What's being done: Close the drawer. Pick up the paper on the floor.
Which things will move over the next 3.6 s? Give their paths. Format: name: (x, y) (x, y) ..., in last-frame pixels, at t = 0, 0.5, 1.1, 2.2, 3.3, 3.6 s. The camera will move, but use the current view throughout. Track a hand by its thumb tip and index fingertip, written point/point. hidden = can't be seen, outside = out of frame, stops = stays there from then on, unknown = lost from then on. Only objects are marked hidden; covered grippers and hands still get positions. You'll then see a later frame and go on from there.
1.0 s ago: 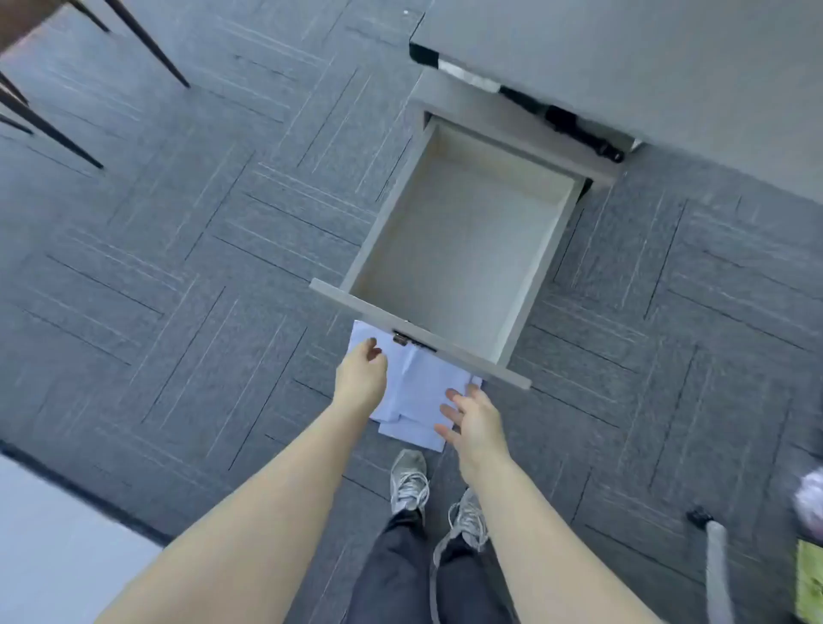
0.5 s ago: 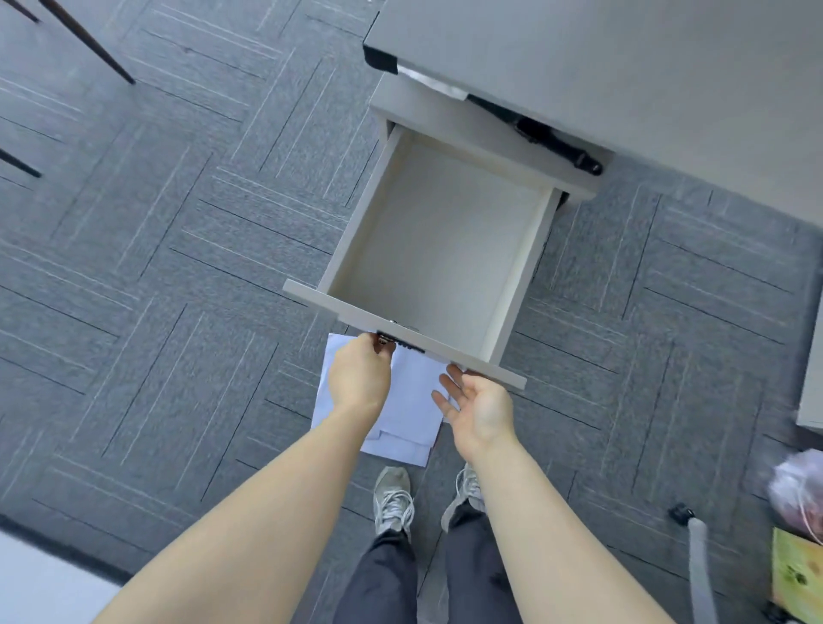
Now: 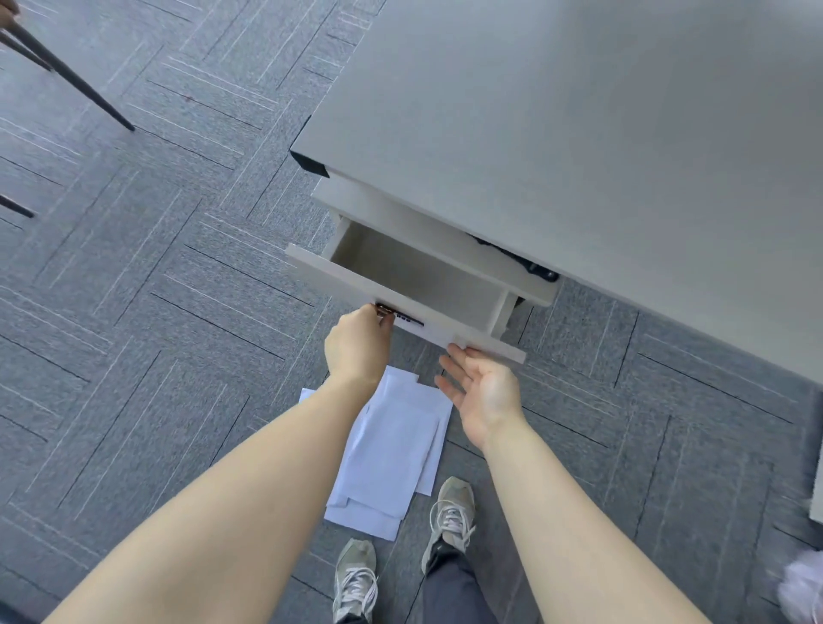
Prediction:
grey cabinet drawer: (411, 296) (435, 275) (433, 277) hidden hidden hidden
stack of white paper sheets: (383, 450) (383, 450) (383, 450) (378, 430) (378, 437) (374, 372)
left hand: (385, 311)/(374, 326) (412, 262)/(395, 272) (408, 263)/(403, 287) (303, 454)/(286, 448) (337, 437)/(325, 428) (321, 434)/(315, 419)
right hand: (462, 358)/(458, 345) (486, 309)/(480, 292) (483, 309)/(479, 296) (401, 471)/(431, 471) (379, 446)/(380, 442) (372, 441)/(369, 447)

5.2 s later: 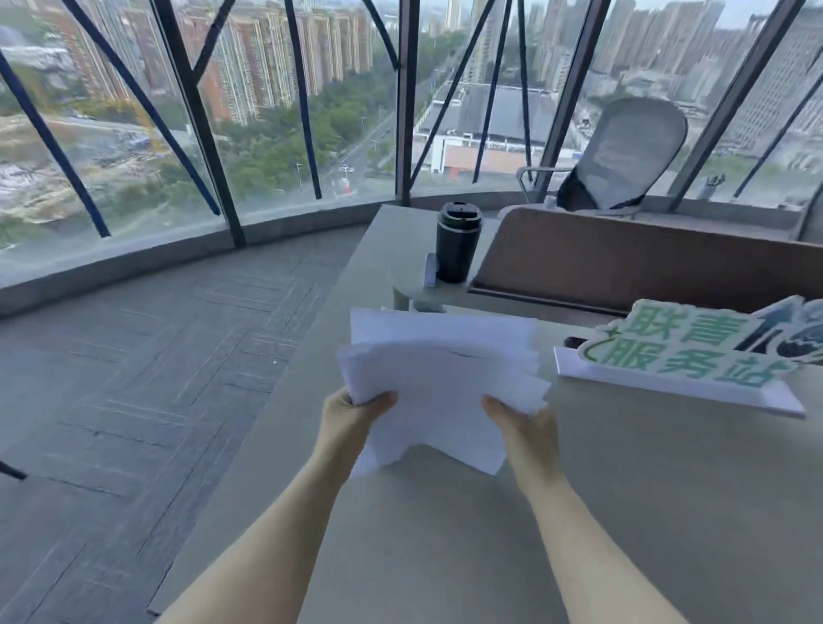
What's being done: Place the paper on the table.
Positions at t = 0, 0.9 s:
stack of white paper sheets: (440, 386) (412, 353)
left hand: (397, 399)/(393, 393) (360, 395)/(356, 391)
right hand: (484, 402)/(483, 396) (433, 391)/(429, 381)

